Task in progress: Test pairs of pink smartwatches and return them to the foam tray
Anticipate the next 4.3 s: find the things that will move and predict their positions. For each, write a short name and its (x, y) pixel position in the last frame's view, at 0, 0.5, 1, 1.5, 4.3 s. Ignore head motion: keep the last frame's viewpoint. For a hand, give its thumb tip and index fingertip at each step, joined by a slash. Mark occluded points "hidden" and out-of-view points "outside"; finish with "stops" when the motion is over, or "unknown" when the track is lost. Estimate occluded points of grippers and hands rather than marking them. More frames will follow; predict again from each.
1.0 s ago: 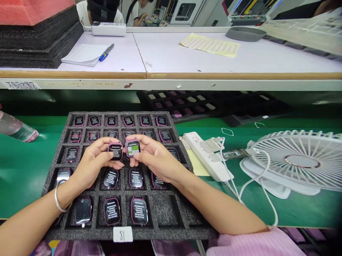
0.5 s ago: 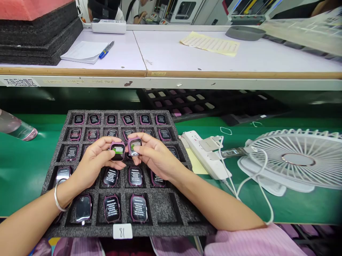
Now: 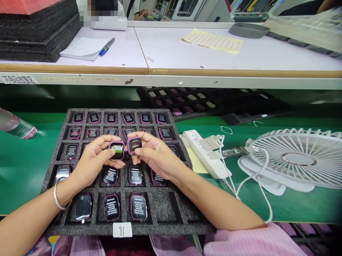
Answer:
pink smartwatch: (117, 150) (116, 148) (129, 255) (92, 128) (107, 140)
pink smartwatch: (135, 145) (135, 145) (132, 155) (163, 193) (152, 139)
right hand: (132, 152)/(128, 137) (133, 149)/(128, 137) (131, 169)/(123, 140) (163, 219)/(141, 174) (167, 129)/(146, 127)

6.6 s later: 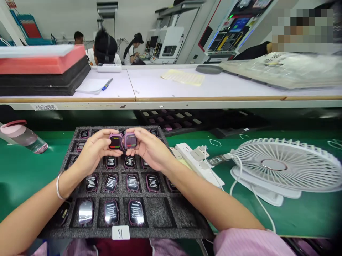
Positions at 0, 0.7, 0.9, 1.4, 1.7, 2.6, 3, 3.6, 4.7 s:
pink smartwatch: (115, 142) (109, 24) (106, 37) (113, 158) (114, 159) (116, 159) (113, 155) (110, 150) (115, 158)
pink smartwatch: (131, 142) (141, 24) (143, 25) (128, 157) (127, 158) (129, 157) (136, 152) (146, 145) (129, 154)
left hand: (114, 140)/(117, 133) outside (114, 34)/(108, 16) (119, 170)/(116, 150) (119, 163)/(117, 152) (118, 158)/(118, 151) unknown
right hand: (132, 131)/(127, 132) outside (143, 30)/outside (130, 169)/(124, 147) (128, 161)/(123, 149) (129, 159)/(126, 148) unknown

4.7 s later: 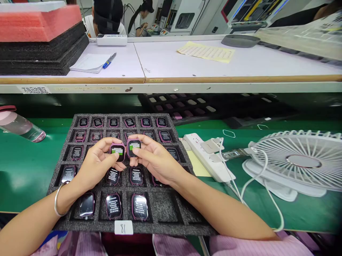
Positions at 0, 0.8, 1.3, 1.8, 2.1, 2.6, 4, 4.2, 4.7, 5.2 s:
left hand: (123, 154)/(121, 144) (122, 152)/(122, 147) (124, 154)/(122, 144) (123, 154)/(121, 145) (121, 155)/(119, 142) (120, 150)/(120, 144) (119, 147)/(117, 142) (119, 145)/(117, 143) (119, 158)/(117, 139) (119, 154)/(117, 137)

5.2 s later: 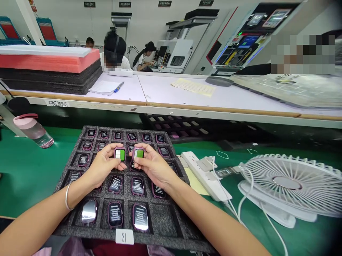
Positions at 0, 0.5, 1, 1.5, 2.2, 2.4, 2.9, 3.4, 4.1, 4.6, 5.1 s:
pink smartwatch: (120, 155) (120, 155) (122, 157) (123, 155) (121, 160) (122, 160) (138, 171) (168, 217) (165, 225) (147, 238) outside
pink smartwatch: (138, 154) (139, 154) (141, 155) (141, 155) (141, 157) (142, 158) (161, 173) (203, 231) (199, 237) hidden hidden
black foam tray labeled 81: (128, 174) (128, 174) (128, 174) (128, 174) (128, 174) (128, 174) (128, 174) (128, 174) (127, 173) (106, 187) (53, 230)
left hand: (124, 160)/(123, 146) (124, 157)/(123, 147) (126, 158)/(125, 148) (126, 165)/(125, 146) (121, 148)/(124, 152) (126, 155)/(123, 152) (148, 191)/(141, 158) (175, 232)/(171, 205) (49, 222)/(54, 203) outside unknown
right hand: (133, 158)/(135, 146) (133, 157)/(135, 149) (136, 155)/(137, 148) (137, 157)/(137, 148) (139, 154)/(138, 148) (139, 152)/(138, 150) (167, 182)/(155, 159) (202, 243)/(191, 213) (185, 180)/(175, 164) unknown

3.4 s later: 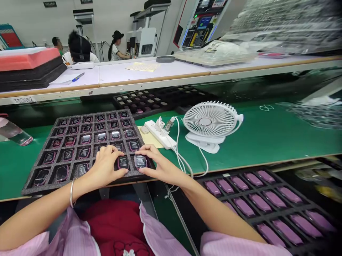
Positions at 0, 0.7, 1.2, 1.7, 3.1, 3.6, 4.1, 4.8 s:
pink smartwatch: (123, 163) (118, 166) (103, 174) (50, 228) hidden hidden hidden hidden
black foam tray labeled 81: (93, 144) (94, 145) (77, 156) (36, 194) hidden hidden hidden hidden
black foam tray of watches: hidden hidden hidden (75, 141) (75, 141) (91, 144) (108, 163) (106, 161)
pink smartwatch: hidden hidden hidden hidden (62, 127) (66, 127) (71, 134) (77, 137)
pink smartwatch: hidden hidden hidden hidden (75, 126) (78, 126) (86, 133) (87, 138)
left hand: (127, 170)/(126, 156) (32, 183)/(38, 178) outside unknown
right hand: (140, 168)/(134, 154) (132, 136)/(134, 131) unknown

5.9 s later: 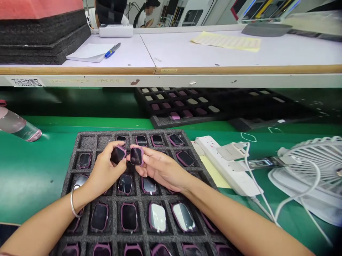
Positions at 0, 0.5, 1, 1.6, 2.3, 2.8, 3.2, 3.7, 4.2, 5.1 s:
pink smartwatch: (118, 154) (116, 152) (119, 155) (124, 157) (122, 159) (123, 158) (124, 159) (125, 161) stops
pink smartwatch: (136, 156) (138, 153) (142, 154) (141, 157) (141, 157) (141, 157) (141, 157) (143, 159) (142, 159) (141, 161)
left hand: (125, 159)/(123, 144) (128, 158)/(120, 145) (124, 154)/(123, 144) (130, 164)/(126, 150) (127, 161)/(126, 152) (132, 164)/(127, 151) (129, 163)/(127, 151) (129, 160)/(128, 154) (130, 163)/(128, 154) (133, 162)/(127, 155)
right hand: (141, 156)/(129, 148) (141, 154)/(132, 146) (141, 154)/(138, 148) (141, 166)/(137, 149) (143, 165)/(138, 150) (142, 166)/(137, 150) (142, 167)/(137, 149) (139, 161)/(138, 152) (140, 165)/(138, 152) (142, 166)/(137, 153)

